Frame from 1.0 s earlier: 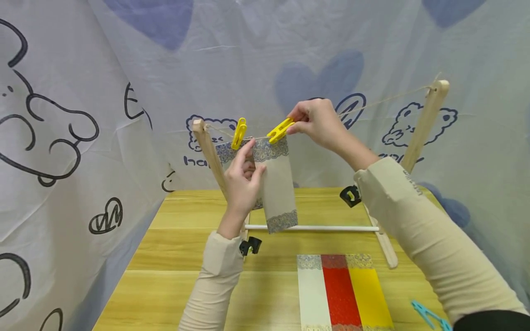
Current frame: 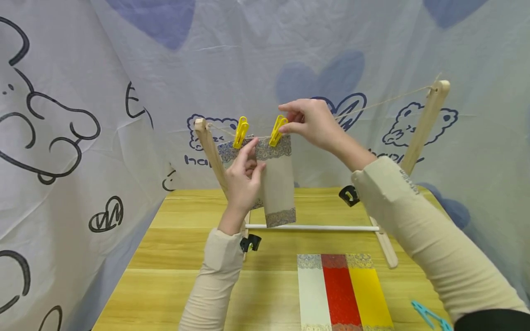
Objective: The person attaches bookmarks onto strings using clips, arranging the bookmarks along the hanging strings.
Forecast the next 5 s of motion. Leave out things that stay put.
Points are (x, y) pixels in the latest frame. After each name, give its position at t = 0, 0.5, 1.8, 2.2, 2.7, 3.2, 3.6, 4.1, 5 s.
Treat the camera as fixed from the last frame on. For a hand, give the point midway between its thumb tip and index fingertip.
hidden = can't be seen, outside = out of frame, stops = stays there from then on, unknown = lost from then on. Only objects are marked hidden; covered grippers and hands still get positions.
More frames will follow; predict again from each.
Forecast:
left hand: (259, 152) (257, 157) (267, 186) (272, 197) (285, 217) (297, 233) (304, 246) (306, 261) (306, 265)
right hand: (277, 122) (292, 130) (357, 186) (370, 206) (384, 228) (392, 255) (399, 277) (408, 291) (407, 299)

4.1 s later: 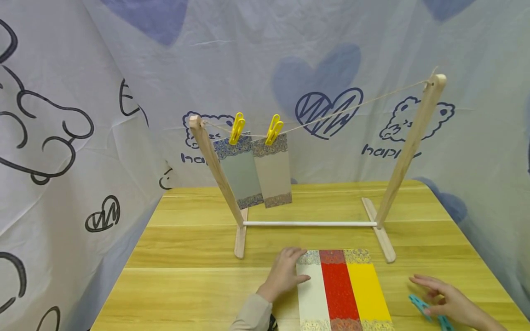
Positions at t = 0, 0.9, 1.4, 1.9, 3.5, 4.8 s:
right hand: (405, 285) (404, 293) (403, 299) stops

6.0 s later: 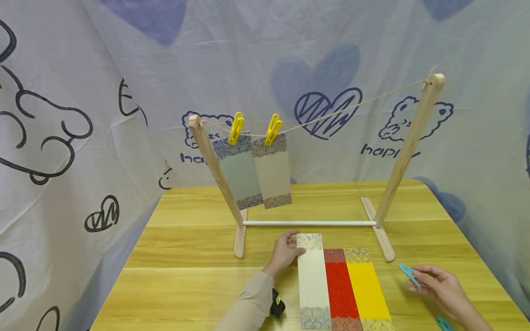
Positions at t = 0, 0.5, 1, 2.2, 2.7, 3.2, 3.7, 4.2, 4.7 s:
cream white bookmark: (313, 280) (314, 271) (315, 265) (319, 235) (319, 226) (318, 214) (316, 202) (313, 189) (313, 182)
light blue clothespin: (410, 276) (410, 266) (400, 260) (379, 220) (373, 200) (361, 181) (351, 153) (340, 129) (325, 114)
left hand: (299, 236) (299, 229) (300, 223) (304, 198) (305, 188) (304, 178) (300, 167) (295, 157) (292, 151)
right hand: (404, 265) (401, 261) (392, 254) (380, 213) (373, 196) (361, 178) (353, 152) (344, 128) (329, 111)

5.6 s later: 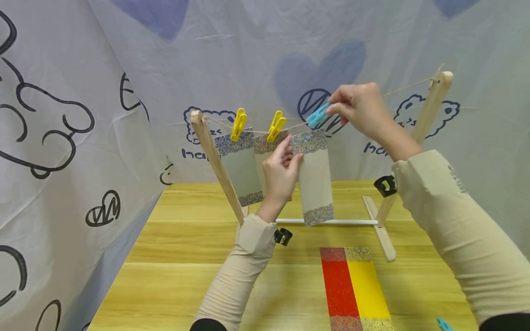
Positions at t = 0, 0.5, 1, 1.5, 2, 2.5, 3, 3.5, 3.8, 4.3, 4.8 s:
cream white bookmark: (314, 177) (313, 176) (312, 177) (310, 175) (308, 163) stops
light blue clothespin: (319, 116) (315, 122) stops
left hand: (294, 145) (293, 143) (293, 143) (292, 143) (287, 151) (285, 163) (287, 175) (297, 195) (303, 207) (308, 222) (311, 230)
right hand: (322, 111) (318, 118) (316, 121) (310, 113) (321, 117) (347, 133) (376, 166) (391, 201) (396, 224) (403, 249) (409, 273)

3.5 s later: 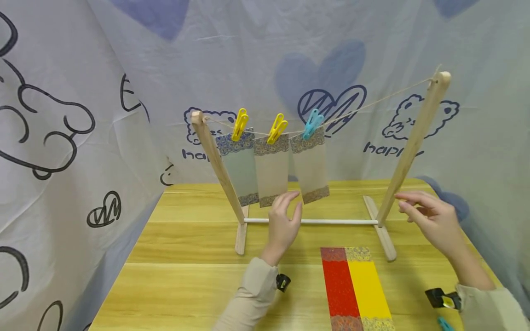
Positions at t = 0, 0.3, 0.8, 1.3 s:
left hand: (298, 196) (303, 207) (308, 222) (311, 230)
right hand: (391, 201) (395, 224) (403, 248) (409, 273)

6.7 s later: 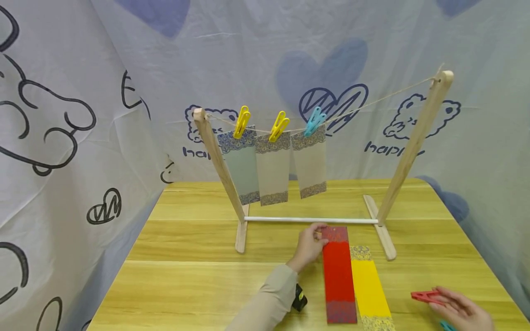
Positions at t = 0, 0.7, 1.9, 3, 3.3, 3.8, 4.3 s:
red bookmark: (339, 274) (340, 261) (348, 235) (354, 213) (355, 205) (355, 195) (353, 181)
red clothespin: (428, 297) (421, 268) (411, 225) (407, 179) (403, 169) (399, 143) (386, 111)
left hand: (323, 229) (328, 218) (333, 195) (339, 174) (340, 167) (339, 157) (335, 146)
right hand: (424, 287) (416, 260) (408, 220) (406, 178) (402, 168) (398, 142) (389, 112)

